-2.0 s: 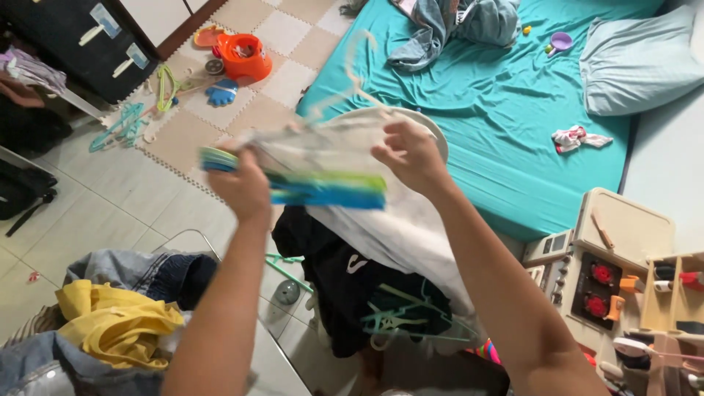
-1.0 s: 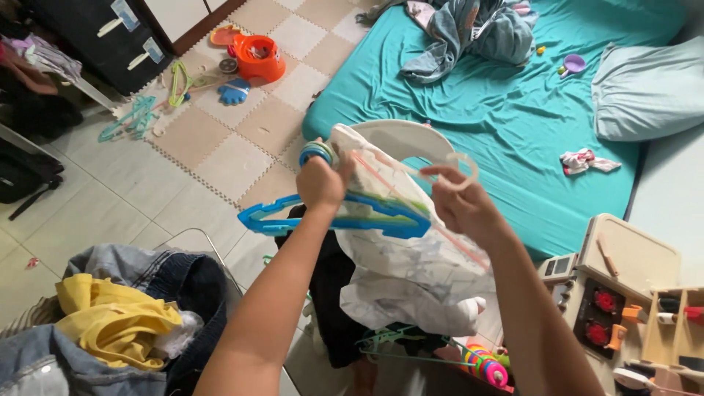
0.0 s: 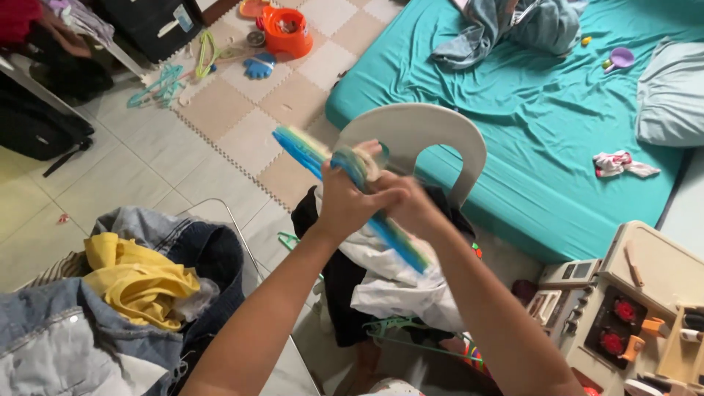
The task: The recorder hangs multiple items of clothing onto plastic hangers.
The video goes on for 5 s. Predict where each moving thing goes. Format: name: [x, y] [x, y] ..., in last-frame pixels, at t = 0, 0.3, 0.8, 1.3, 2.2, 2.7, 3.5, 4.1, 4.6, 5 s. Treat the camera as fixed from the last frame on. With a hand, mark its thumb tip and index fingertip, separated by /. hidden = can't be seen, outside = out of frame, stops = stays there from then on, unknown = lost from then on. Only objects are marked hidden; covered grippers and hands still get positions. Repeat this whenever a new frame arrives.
bunch of blue and green plastic hangers: [352, 196] [307, 217] [281, 252] [305, 272] [287, 324] [266, 313] [266, 263] [272, 249] [354, 246] [311, 283]
white garment: [401, 270] [398, 259] [406, 228] [321, 194] [106, 180] [98, 308] stops
pale pinkish-white hanger: [363, 181] [332, 223] [309, 267] [338, 308] hidden hidden hidden hidden hidden hidden
black buttoned garment: [440, 209] [440, 209] [440, 209] [440, 209] [440, 209] [440, 209] [440, 209] [330, 178] [353, 197] [352, 219]
left hand: [399, 184]/[378, 164] [330, 167]/[328, 169] [287, 200]/[280, 181] [307, 193]/[308, 198] [289, 254]/[288, 253] [259, 271]/[263, 263] [287, 232]/[283, 240] [314, 226]/[291, 206] [327, 187]/[328, 184] [308, 223]/[304, 201]
right hand: [381, 201]/[373, 196] [394, 252]/[390, 204] [435, 129]/[414, 123] [378, 165]/[363, 167] [158, 242]/[98, 210] outside/[110, 386] [390, 247]/[383, 201] [376, 198]/[378, 197] [382, 219]/[408, 131] [408, 151]/[407, 144]

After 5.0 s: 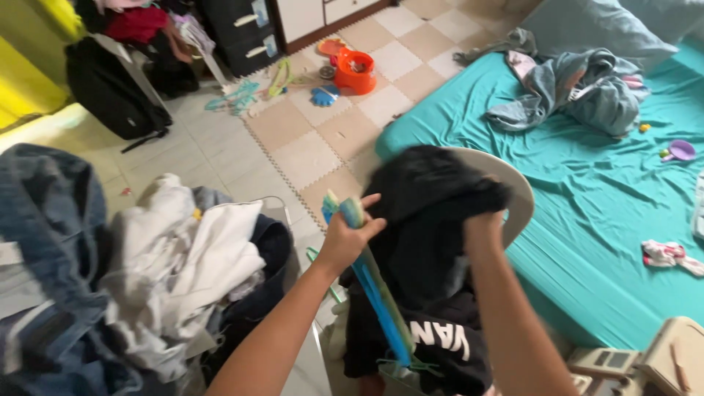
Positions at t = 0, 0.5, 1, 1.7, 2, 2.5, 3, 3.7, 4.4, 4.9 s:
bunch of blue and green plastic hangers: [368, 275] [346, 310] [315, 287] [354, 261] [330, 275] [340, 327] [338, 332] [348, 296] [350, 240] [367, 286]
black buttoned garment: [429, 220] [293, 135] [128, 268] [195, 215] [232, 212] [249, 246] [240, 249] [232, 249] [258, 204] [258, 204]
black VANS sweatshirt: [424, 335] [424, 335] [424, 335] [424, 335] [424, 335] [424, 335] [424, 335] [424, 335] [437, 274] [486, 229]
left hand: [380, 220]/[378, 202] [337, 243]/[339, 240] [319, 250]/[325, 245] [373, 229]/[374, 235] [309, 203]/[313, 208] [354, 269]/[351, 269] [323, 257]/[319, 254] [345, 230]/[335, 233] [385, 223]/[371, 208] [393, 203]/[400, 224]
right hand: [478, 181]/[477, 176] [328, 89]/[308, 78] [154, 352]/[65, 312] [457, 281]/[462, 270] [436, 288]/[446, 278] [221, 242]/[210, 202] [267, 227]/[288, 202] [300, 217]/[291, 205] [463, 290]/[465, 283] [504, 252]/[499, 240]

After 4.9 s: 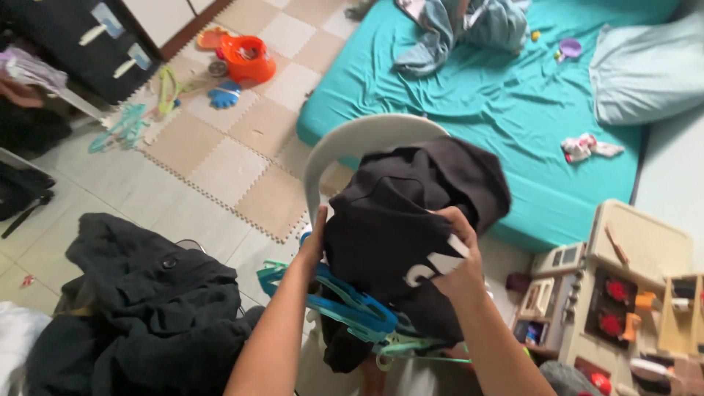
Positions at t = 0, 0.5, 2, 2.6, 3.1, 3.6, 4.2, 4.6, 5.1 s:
bunch of blue and green plastic hangers: [328, 299] [326, 311] [260, 222] [305, 231] [189, 157] [233, 170] [295, 247] [310, 256] [319, 296]
black VANS sweatshirt: [409, 231] [362, 213] [374, 155] [394, 139] [361, 110] [369, 93] [382, 147] [381, 155] [381, 155]
left hand: [324, 207]/[341, 222] [328, 216]/[331, 197] [286, 187]/[262, 163] [329, 188]/[304, 189] [212, 120]/[199, 123] [208, 123]/[197, 124] [312, 208]/[298, 198] [336, 229]/[331, 224] [344, 275]/[336, 259]
right hand: [440, 234]/[432, 221] [429, 279]/[408, 243] [390, 182]/[410, 141] [505, 112]/[486, 102] [495, 76]/[486, 83] [511, 47]/[507, 51] [439, 199]/[459, 164] [433, 256]/[439, 246] [411, 314]/[409, 304]

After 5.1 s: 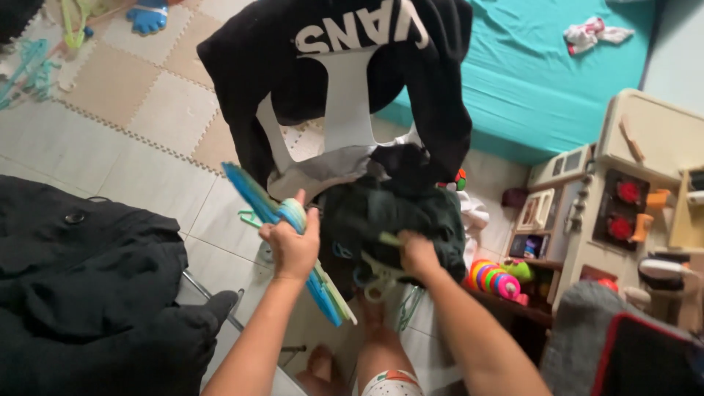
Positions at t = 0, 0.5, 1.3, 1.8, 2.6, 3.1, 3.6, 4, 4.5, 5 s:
bunch of blue and green plastic hangers: [289, 242] [280, 251] [305, 203] [284, 208] [282, 200] [241, 185] [166, 222] [186, 233] [207, 247] [272, 258]
dark green garment: [396, 229] [421, 244] [400, 250] [397, 201] [349, 215] [349, 215] [325, 175] [303, 179] [198, 99] outside
light green hanger: [387, 264] [390, 197] [377, 184] [503, 65] [399, 138] [245, 136] [131, 208] hidden hidden hidden
blue hanger: hidden hidden hidden hidden hidden hidden hidden [310, 255] [310, 255] [333, 221]
left hand: [317, 213]/[305, 196] [305, 198]/[283, 171] [322, 97]/[304, 141] [279, 109]/[269, 139] [274, 106]/[287, 115] [254, 118]/[262, 122] [149, 166]/[163, 168] [217, 162]/[186, 163] [161, 123]/[159, 110] [164, 184]/[158, 171]
right hand: [404, 247]/[401, 236] [431, 159]/[428, 156] [368, 186]/[359, 152] [522, 118]/[508, 127] [400, 74]/[394, 78] [294, 121]/[279, 82] [347, 202]/[350, 202] [293, 117]/[294, 113] [260, 125]/[262, 118] outside

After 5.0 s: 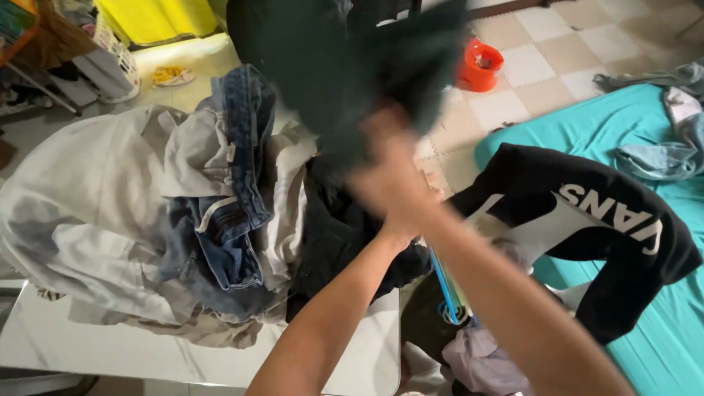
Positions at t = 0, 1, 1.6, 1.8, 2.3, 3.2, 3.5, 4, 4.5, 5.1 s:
bunch of blue and green plastic hangers: [444, 280] [446, 244] [441, 254] [443, 246] [490, 236] [410, 233] [457, 253] [482, 252] [477, 246] [435, 244]
dark green garment: [352, 72] [263, 207] stops
lilac garment: [484, 361] [491, 324] [505, 306] [542, 295] [557, 300] [495, 270] [527, 279] [502, 272] [504, 255] [497, 274]
blue hanger: [486, 297] [476, 293] [516, 248] [567, 239] [603, 263] outside [619, 218] [658, 243] [547, 255] [615, 236]
left hand: [439, 198]/[435, 188] [486, 248]/[484, 244] [483, 239]/[477, 231] [509, 227]/[487, 216] [559, 223]/[534, 216] [451, 181]/[425, 191] [513, 255]/[496, 242] [529, 221]/[524, 223] [515, 209]/[515, 211] [458, 198]/[455, 204]
right hand: [349, 169]/[365, 121] [470, 314]/[475, 308] [503, 269]/[507, 271] [554, 271]/[562, 271] [591, 287]/[591, 277] [691, 294]/[680, 297] [630, 235]/[629, 226] [653, 242]/[644, 237] [531, 250]/[532, 248] [595, 225]/[605, 212]

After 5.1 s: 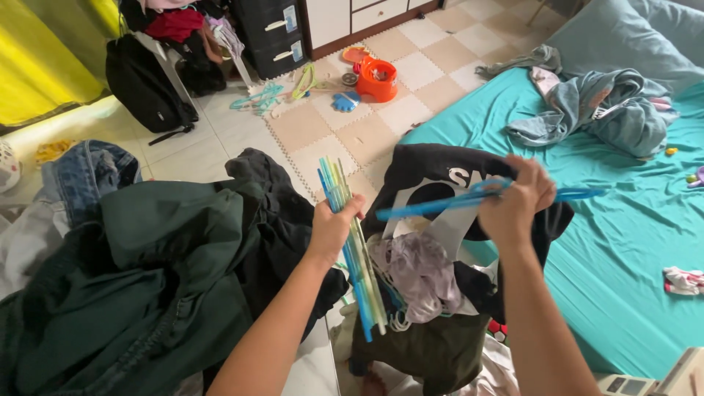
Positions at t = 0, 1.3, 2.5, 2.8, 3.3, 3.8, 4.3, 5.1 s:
bunch of blue and green plastic hangers: [351, 247] [358, 241] [355, 264] [353, 261] [354, 229] [350, 234] [377, 254] [397, 249]
blue hanger: [489, 198] [364, 237] hidden hidden hidden hidden hidden hidden
gray shirt with pink trim: hidden [461, 306] [461, 306] [431, 295] [460, 263] [464, 281] [477, 289] [444, 302]
white hanger: [396, 308] [396, 308] [400, 301] [412, 279] [473, 223] [479, 220] [486, 220] [535, 221]
left hand: [360, 198]/[361, 204] [392, 232]/[389, 230] [385, 242]/[382, 241] [380, 237]/[376, 235] [377, 197]/[369, 200] [382, 204]/[371, 208] [419, 225]/[408, 226] [424, 214]/[415, 214]
right hand: [483, 191]/[487, 179] [409, 302]/[424, 282] [413, 317]/[409, 305] [421, 294]/[427, 286] [478, 245]/[482, 244] [483, 231]/[484, 232] [477, 232]/[478, 231] [571, 218]/[561, 215]

